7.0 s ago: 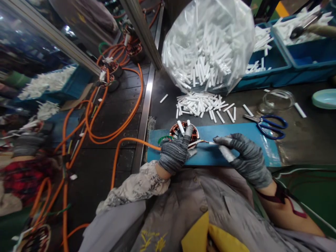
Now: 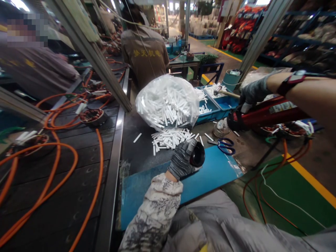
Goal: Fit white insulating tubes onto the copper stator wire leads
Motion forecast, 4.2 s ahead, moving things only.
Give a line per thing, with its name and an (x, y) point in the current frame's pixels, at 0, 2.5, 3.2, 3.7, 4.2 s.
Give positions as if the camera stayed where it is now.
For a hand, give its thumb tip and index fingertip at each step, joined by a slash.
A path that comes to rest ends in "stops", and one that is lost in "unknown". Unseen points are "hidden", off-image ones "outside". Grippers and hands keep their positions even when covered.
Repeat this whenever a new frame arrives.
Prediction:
right hand: (237, 108)/(243, 104) (230, 99)/(240, 100) (233, 109)/(239, 105) (232, 107)/(239, 104) unknown

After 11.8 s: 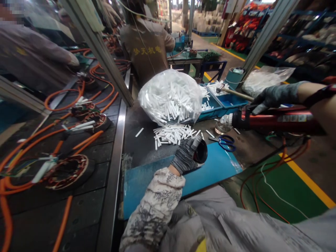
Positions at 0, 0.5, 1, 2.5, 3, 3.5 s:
red thermos flask: hidden (268, 135) (268, 134) (291, 144) (296, 146) (301, 148)
dark thermos cup lid: (200, 152) (203, 137) hidden (315, 122) (305, 120) (309, 123)
left hand: (203, 161)/(200, 135) (212, 150)/(193, 117) unknown

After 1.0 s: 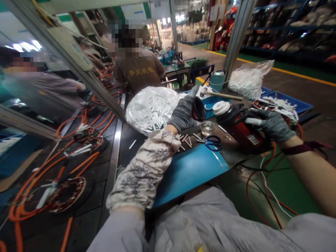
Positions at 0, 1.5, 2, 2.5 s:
red thermos flask: (243, 129) (267, 136) (272, 137) (276, 138)
right hand: (243, 121)/(243, 114) (282, 131)/(284, 119) (286, 134)/(290, 124) (285, 136)/(293, 127)

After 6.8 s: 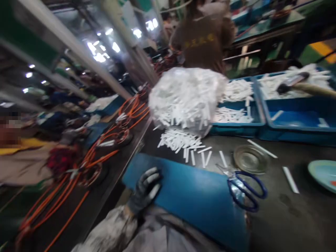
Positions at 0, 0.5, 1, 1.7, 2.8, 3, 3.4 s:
copper-wound stator with orange cable: (96, 174) (68, 190) (54, 206) (82, 184) (113, 182) (110, 183) (119, 184)
left hand: (155, 183)/(158, 175) (96, 186)/(91, 178) (86, 188)/(96, 175) (123, 167)/(135, 157) (139, 163)/(149, 155) (133, 168)/(143, 161) (156, 172)/(158, 167)

